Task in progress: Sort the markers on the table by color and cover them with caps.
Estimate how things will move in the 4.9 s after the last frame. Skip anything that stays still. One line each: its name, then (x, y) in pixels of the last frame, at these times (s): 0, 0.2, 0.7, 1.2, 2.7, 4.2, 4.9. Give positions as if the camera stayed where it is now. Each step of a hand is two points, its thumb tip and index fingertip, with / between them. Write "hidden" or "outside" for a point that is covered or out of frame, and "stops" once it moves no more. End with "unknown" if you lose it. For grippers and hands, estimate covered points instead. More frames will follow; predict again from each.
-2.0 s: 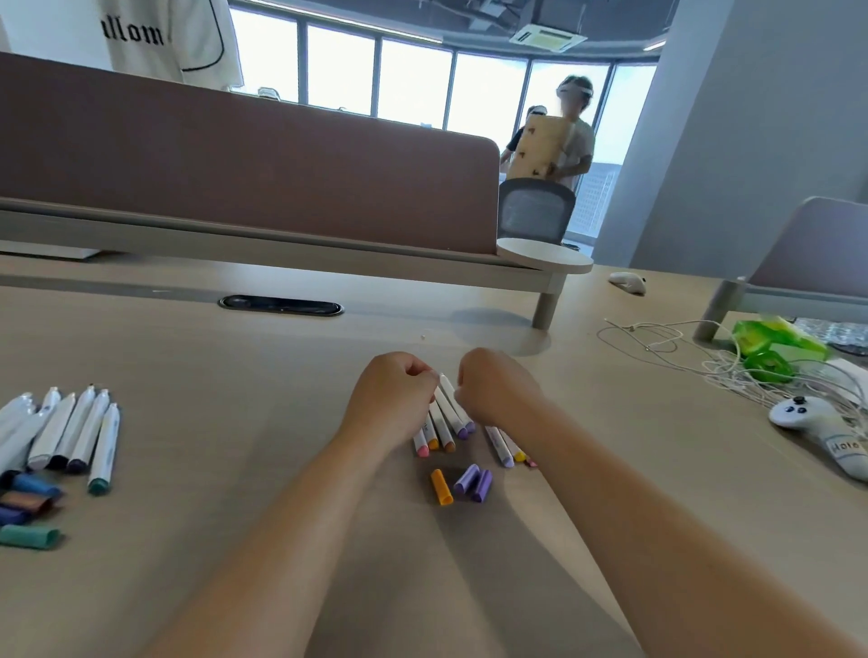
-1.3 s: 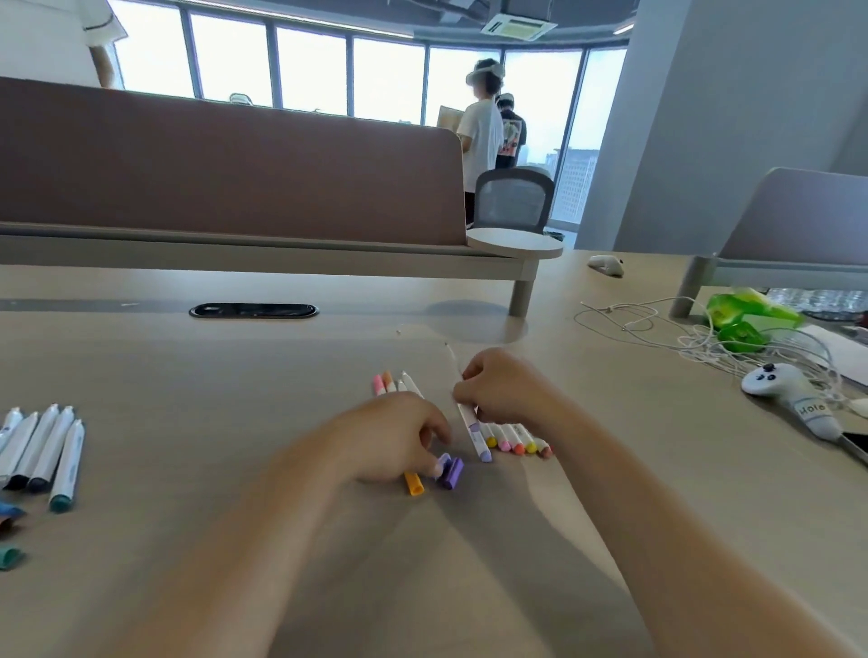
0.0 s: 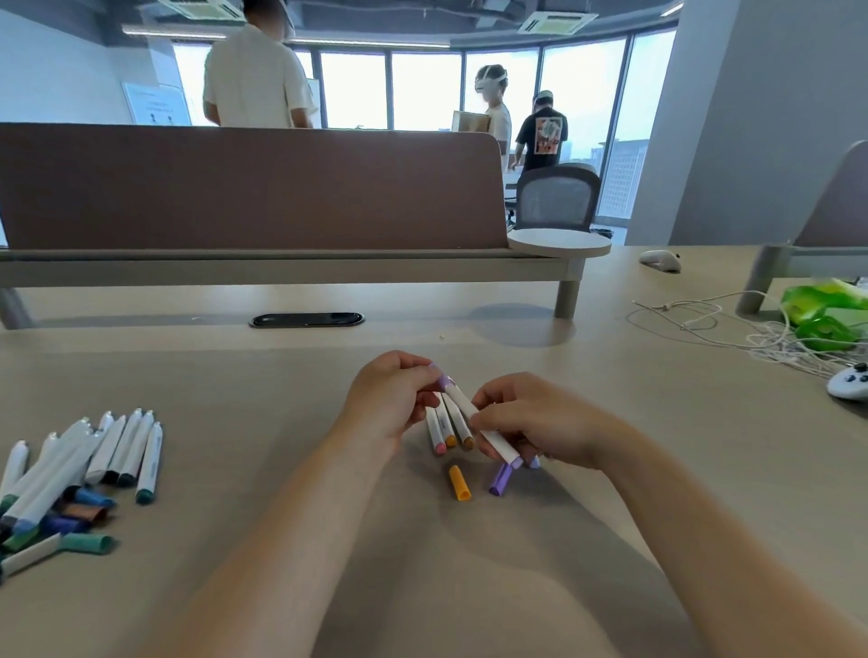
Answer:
light purple marker: (483, 426) (483, 419) (515, 430) (530, 447) stops
light purple cap: (443, 381) (444, 377) (488, 381) hidden hidden hidden hidden
dark purple marker: (464, 406) (464, 406) (464, 406) (464, 406) (502, 399) (494, 405) (501, 439)
dark purple cap: (500, 479) (500, 479) (500, 479) (500, 479) (454, 374) (456, 363) hidden
left hand: (434, 375)/(436, 372) (435, 373)/(434, 369) (429, 365)/(443, 368) (416, 355)/(434, 360) (439, 378)/(447, 378) (437, 365)/(452, 352) (415, 358)/(433, 357)
right hand: (474, 422)/(471, 435) (467, 407)/(466, 419) (514, 415)/(515, 421) (488, 392)/(490, 399) (494, 377)/(485, 399) (476, 385)/(479, 402) (487, 396)/(487, 397)

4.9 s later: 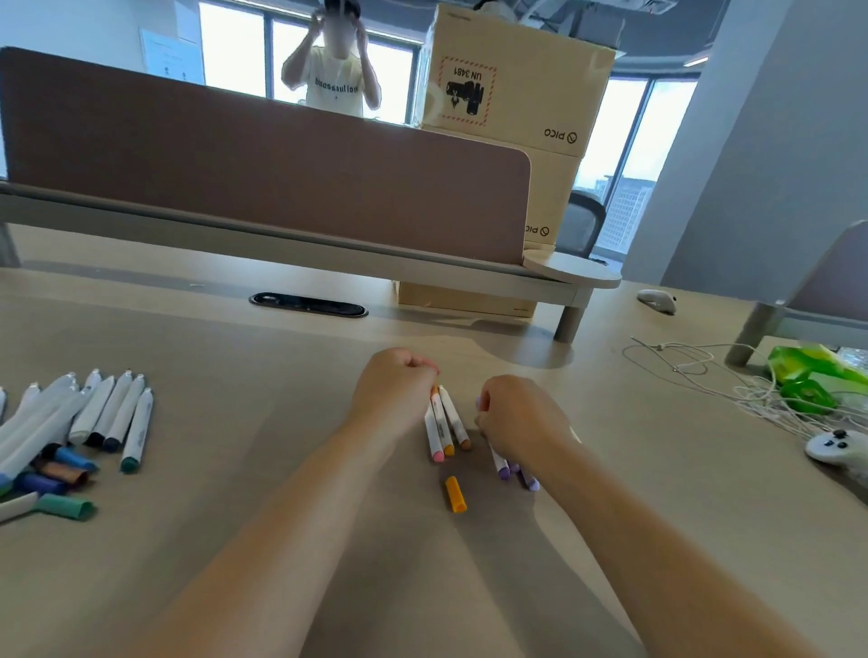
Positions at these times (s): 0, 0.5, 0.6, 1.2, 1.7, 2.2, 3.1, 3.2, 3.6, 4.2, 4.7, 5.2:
ochre-orange marker: (454, 418) (457, 422) (466, 414) (495, 408) (501, 416) (498, 415) (533, 387) (524, 393) (497, 417) (517, 398) (442, 453) (448, 449)
orange cap: (456, 494) (456, 494) (456, 494) (456, 494) (456, 494) (456, 494) (456, 494) (456, 494) (453, 505) (438, 381) (403, 374) (413, 377)
left hand: (425, 362)/(443, 364) (415, 357)/(434, 360) (417, 357)/(434, 361) (441, 395)/(438, 405) (448, 410)/(446, 417) (440, 413)/(447, 416) (421, 393)/(428, 402) (421, 400)/(429, 410) (478, 512)/(453, 473) (438, 404)/(439, 380) (406, 361)/(407, 356) (414, 370)/(418, 362)
right hand: (488, 410)/(486, 411) (461, 421)/(470, 423) (465, 420)/(477, 430) (491, 405)/(492, 414) (493, 409)/(498, 424) (489, 405)/(498, 424) (535, 373)/(521, 390) (523, 380)/(514, 396) (493, 404)/(498, 419) (511, 390)/(508, 400) (441, 440)/(438, 448) (440, 437)/(444, 448)

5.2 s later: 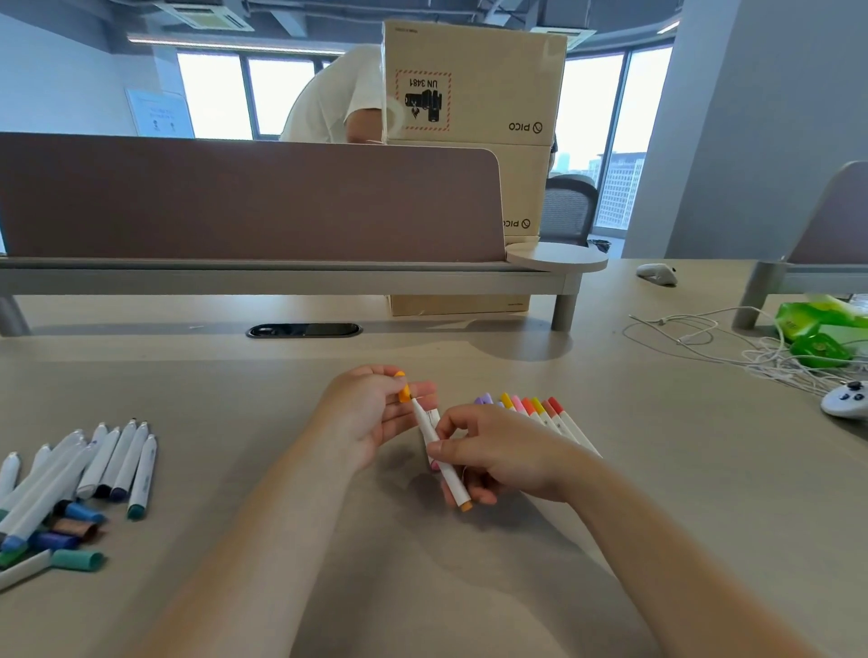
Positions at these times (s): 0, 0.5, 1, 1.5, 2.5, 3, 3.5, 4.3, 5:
ochre-orange marker: (442, 456) (444, 455) (458, 443) (466, 434) (482, 409) (472, 436) stops
orange cap: (403, 388) (407, 391) (421, 395) (421, 392) (463, 363) (449, 405) stops
teal marker: (142, 476) (142, 476) (142, 476) (142, 476) (142, 476) (142, 476) (142, 476) (142, 476) (119, 462)
left hand: (402, 381)/(405, 373) (403, 380)/(407, 374) (413, 386)/(416, 384) (409, 387)/(416, 379) (381, 379)/(394, 363) (399, 386)/(417, 381) (374, 355)/(398, 362) outside outside
right hand: (432, 445)/(438, 455) (431, 447)/(436, 454) (437, 427)/(447, 437) (440, 424)/(453, 430) (475, 394)/(479, 412) (473, 404)/(477, 414) (419, 383)/(433, 415) (135, 467)/(162, 469) (118, 471)/(131, 479)

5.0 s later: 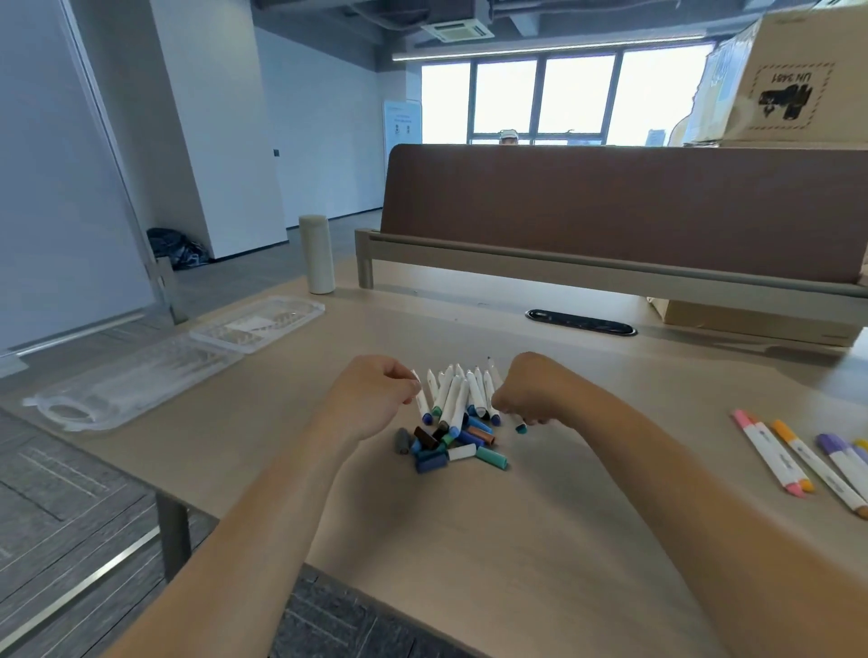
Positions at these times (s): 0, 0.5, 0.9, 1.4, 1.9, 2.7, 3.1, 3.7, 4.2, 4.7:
teal marker: (506, 396) (478, 404) (475, 402) (479, 395) (478, 393) (483, 378) (476, 385) (474, 391) (487, 390) (495, 391)
left hand: (414, 381)/(419, 385) (421, 435)/(427, 430) (420, 434)/(420, 430) (416, 431)/(408, 428) (433, 427)/(412, 431) (395, 399)/(404, 403) (393, 421)/(402, 413) (408, 426)/(408, 419) (455, 428)/(452, 437) (443, 442)/(440, 446)
right hand: (504, 403)/(514, 411) (470, 398)/(475, 401) (466, 396)/(469, 400) (472, 393)/(473, 394) (472, 391)/(473, 393) (477, 373)/(480, 379) (468, 382)/(473, 385) (466, 385)/(470, 387) (478, 384)/(483, 390) (488, 386)/(492, 391)

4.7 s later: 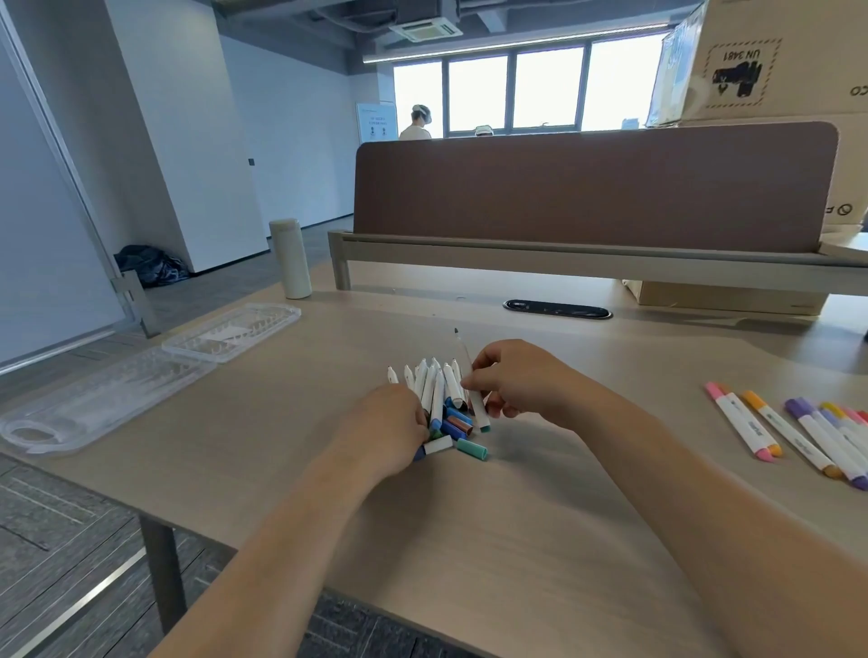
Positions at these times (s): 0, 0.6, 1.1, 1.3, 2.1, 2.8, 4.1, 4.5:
teal marker: (471, 381) (470, 384) (466, 384) (465, 384) (476, 380) (460, 410) (529, 397) (559, 422)
dark teal cap: (402, 448) (402, 448) (402, 448) (402, 448) (409, 410) (399, 389) (500, 363) hidden
left hand: (423, 436)/(421, 441) (381, 417)/(401, 413) (391, 424)/(392, 432) (390, 425)/(390, 419) (403, 413)/(403, 423) (380, 394)/(403, 386) (434, 366)/(455, 357) (427, 355)/(448, 353)
right hand: (463, 376)/(468, 381) (461, 378)/(465, 383) (458, 375)/(463, 380) (454, 376)/(460, 381) (465, 371)/(471, 379) (450, 403)/(445, 409) (514, 388)/(530, 397) (481, 372)/(490, 378)

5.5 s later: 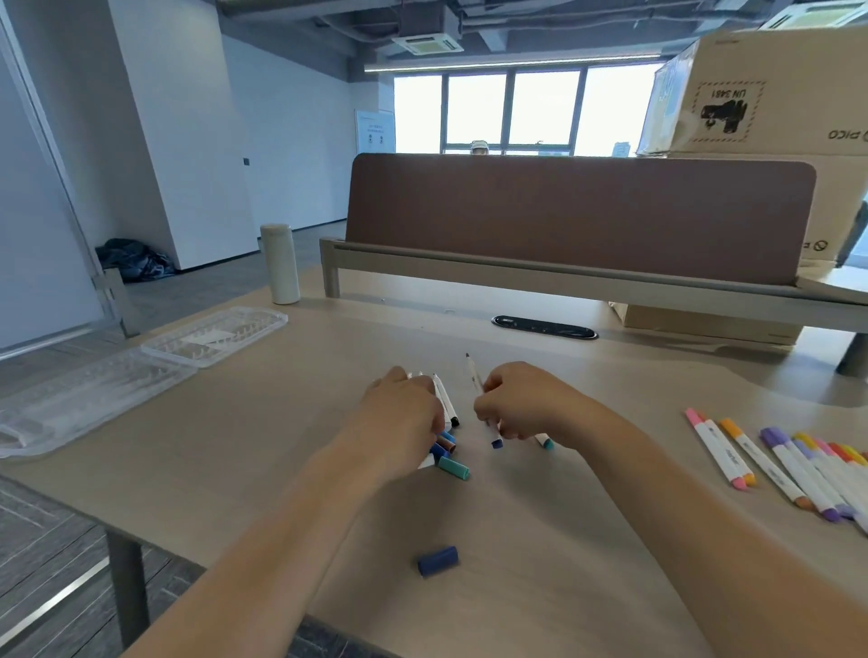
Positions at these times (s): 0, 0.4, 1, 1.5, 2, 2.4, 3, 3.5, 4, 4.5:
navy blue marker: (483, 402) (496, 403) (466, 404) (454, 402) (481, 402) (481, 410) (469, 450) (492, 421) (493, 414) (487, 415)
royal blue cap: (438, 452) (438, 452) (438, 452) (438, 452) (456, 458) (448, 396) (426, 386) (425, 404) (446, 448) (445, 450)
left hand: (435, 420)/(445, 420) (438, 439)/(451, 438) (364, 389)/(394, 395) (405, 418)/(411, 417) (444, 449)/(450, 446) (448, 397)/(451, 392) (415, 384)/(423, 375) (424, 384)/(426, 383) (440, 420)/(444, 424) (396, 416)/(419, 406)
right hand: (480, 408)/(483, 412) (493, 413)/(494, 415) (464, 403)/(464, 409) (451, 400)/(453, 407) (480, 405)/(482, 415) (474, 406)/(475, 416) (459, 444)/(454, 455) (477, 410)/(475, 427) (478, 402)/(482, 418) (470, 399)/(472, 414)

